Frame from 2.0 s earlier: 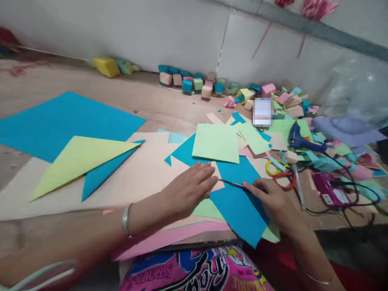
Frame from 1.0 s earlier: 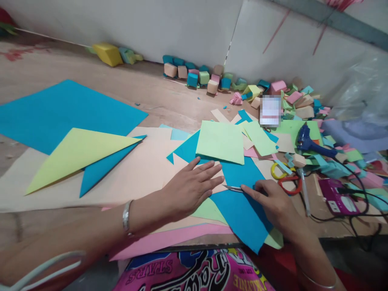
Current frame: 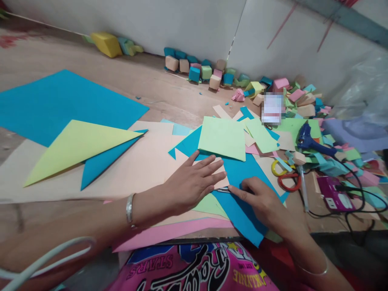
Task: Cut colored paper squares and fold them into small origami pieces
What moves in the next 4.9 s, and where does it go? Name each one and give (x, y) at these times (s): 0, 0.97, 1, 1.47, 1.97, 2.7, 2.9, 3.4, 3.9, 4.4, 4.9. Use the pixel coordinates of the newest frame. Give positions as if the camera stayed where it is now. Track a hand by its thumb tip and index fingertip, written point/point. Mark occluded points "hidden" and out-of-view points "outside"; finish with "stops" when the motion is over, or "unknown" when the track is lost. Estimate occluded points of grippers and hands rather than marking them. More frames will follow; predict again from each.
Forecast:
craft knife: (226, 189) (236, 187) (236, 187) (221, 191) (218, 196) (266, 175) (286, 172) (230, 153) (261, 113) (221, 108) (226, 122)
creased peach paper square: (221, 176) (221, 171) (221, 172) (222, 171) (222, 172) (219, 170) (210, 178) (158, 123) (159, 123) (174, 133) (194, 132)
light green paper squares: (223, 137) (223, 137) (223, 137) (223, 137) (223, 137) (223, 137) (223, 137) (221, 135) (220, 104) (162, 98) (162, 98)
left hand: (217, 187)/(228, 176) (210, 194)/(225, 180) (211, 194)/(225, 180) (210, 191)/(224, 178) (211, 191)/(225, 179) (207, 195)/(217, 174) (202, 179)/(213, 166) (155, 112)/(152, 116) (153, 112)/(153, 119) (165, 119)/(169, 126) (203, 163)/(189, 113)
right hand: (242, 196)/(228, 187) (257, 192)/(240, 185) (257, 192)/(240, 186) (238, 195)/(224, 189) (236, 199)/(222, 192) (269, 184)/(265, 175) (275, 179)/(272, 175) (232, 160)/(231, 149) (245, 119)/(250, 123) (199, 119)/(199, 125) (205, 144)/(212, 148)

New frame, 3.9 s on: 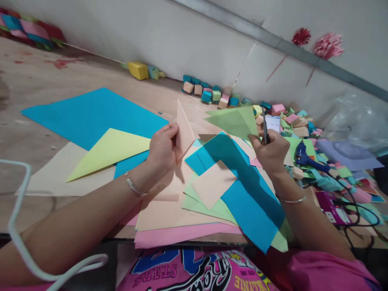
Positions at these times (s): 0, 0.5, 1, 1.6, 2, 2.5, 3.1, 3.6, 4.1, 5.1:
craft knife: (265, 131) (233, 125) (238, 136) (242, 152) (242, 157) (228, 162) (276, 153) (259, 160) (256, 171) (253, 170)
creased peach paper square: (184, 134) (195, 143) (212, 143) (212, 149) (202, 139) (193, 131) (220, 164) (217, 166) (214, 170) (219, 167)
peach paper rectangle offcut: (213, 184) (213, 184) (213, 184) (213, 184) (213, 184) (212, 186) (258, 155) stops
light green paper squares: (235, 122) (200, 119) stops
left hand: (180, 125)/(180, 131) (189, 131)/(191, 137) (219, 169)/(209, 128) (204, 143)/(204, 147) (195, 137)/(194, 140) (183, 127)/(183, 127) (215, 161)/(210, 163) (216, 163)/(210, 165) (208, 156)/(205, 158) (218, 153)/(218, 152)
right hand: (252, 135)/(256, 139) (215, 132)/(213, 138) (221, 153)/(226, 157) (228, 170)/(235, 175) (231, 169)/(232, 166) (229, 177)/(232, 175) (259, 158)/(256, 153) (245, 165)/(247, 166) (265, 176)/(258, 174) (264, 175)/(257, 169)

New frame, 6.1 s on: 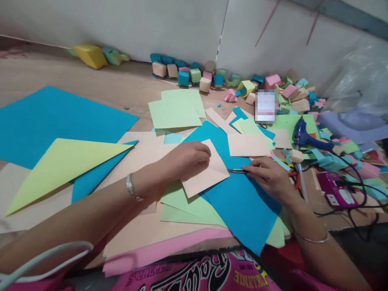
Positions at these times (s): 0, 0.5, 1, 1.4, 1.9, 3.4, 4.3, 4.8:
craft knife: (240, 171) (239, 170) (238, 173) (233, 176) (229, 176) (204, 188) (225, 205) hidden
creased peach paper square: (206, 171) (201, 158) (201, 157) (202, 155) (204, 153) (202, 156) (202, 155) (180, 101)
left hand: (209, 160)/(208, 166) (215, 184)/(225, 167) (216, 184)/(227, 170) unknown
right hand: (250, 172)/(242, 169) (254, 173)/(243, 171) (252, 174)/(241, 176) (248, 177)/(237, 180) (243, 179)/(232, 181) (216, 192)/(211, 193) unknown

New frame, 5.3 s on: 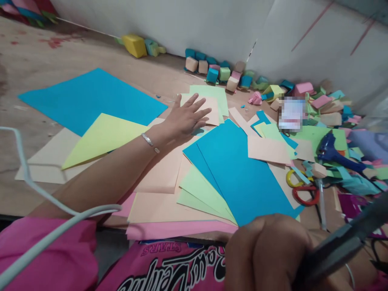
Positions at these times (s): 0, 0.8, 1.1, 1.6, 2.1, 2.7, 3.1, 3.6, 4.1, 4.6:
craft knife: (308, 218) (275, 200) (266, 166) (276, 159) (279, 156) (280, 153) (278, 154) (277, 153) (272, 155) (273, 156)
folded yellow paper: (103, 136) (129, 132) (145, 128) (233, 156) (221, 149) (234, 138) (231, 139) (232, 149) (230, 157) (228, 157)
left hand: (205, 121)/(211, 111) (140, 138)/(144, 127) (178, 144)/(198, 144) (225, 157)/(245, 153) (210, 143)/(210, 145) (209, 133)/(205, 136) (211, 135)/(206, 135) (213, 153)/(204, 154) (210, 146)/(201, 151) (210, 145)/(201, 148)

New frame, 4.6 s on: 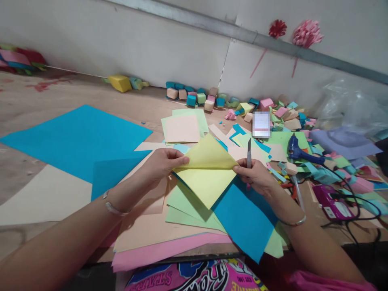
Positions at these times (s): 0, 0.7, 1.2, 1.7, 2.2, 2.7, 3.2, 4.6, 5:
craft knife: (249, 162) (249, 162) (248, 157) (243, 166) (243, 170) (240, 170) (234, 174) (224, 183) (221, 184)
right hand: (233, 168)/(236, 168) (232, 173)/(233, 168) (249, 159)/(242, 158) (245, 167)/(239, 165) (243, 171)/(239, 172) (243, 170)/(240, 172) (240, 173)/(232, 172) (231, 185)/(224, 187) (228, 185)/(222, 189)

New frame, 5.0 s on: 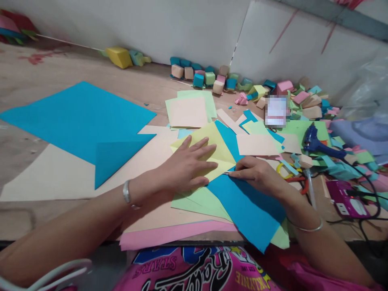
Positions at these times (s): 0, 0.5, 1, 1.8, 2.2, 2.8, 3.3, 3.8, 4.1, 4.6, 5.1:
craft knife: (228, 173) (224, 177) (229, 172) (249, 148) (245, 155) (243, 158) (247, 163) (251, 168) (251, 168) (246, 166) (249, 159)
folded yellow paper: (209, 152) (209, 156) (211, 153) (212, 151) (211, 157) (210, 156) (207, 157) (204, 158) (196, 126) (194, 107) (194, 107)
folded blue paper triangle: (115, 156) (115, 156) (115, 156) (115, 156) (115, 156) (115, 156) (115, 156) (115, 156) (115, 156) (115, 156) (181, 135)
left hand: (211, 181)/(221, 167) (212, 181)/(221, 165) (209, 178)/(218, 165) (209, 166)/(214, 155) (194, 155)/(192, 123) (192, 153)/(197, 127) (196, 154)/(194, 126) (186, 150)/(191, 123) (177, 123)/(181, 117) (148, 137)/(149, 126) (167, 141)/(169, 143)
right hand: (236, 175)/(228, 178) (233, 180)/(225, 182) (236, 176)/(227, 178) (249, 154)/(242, 147) (242, 159)/(240, 153) (241, 160)/(238, 155) (239, 161)/(237, 150) (240, 161)/(237, 152) (239, 161)/(235, 152) (237, 166)/(231, 158) (244, 159)/(239, 152)

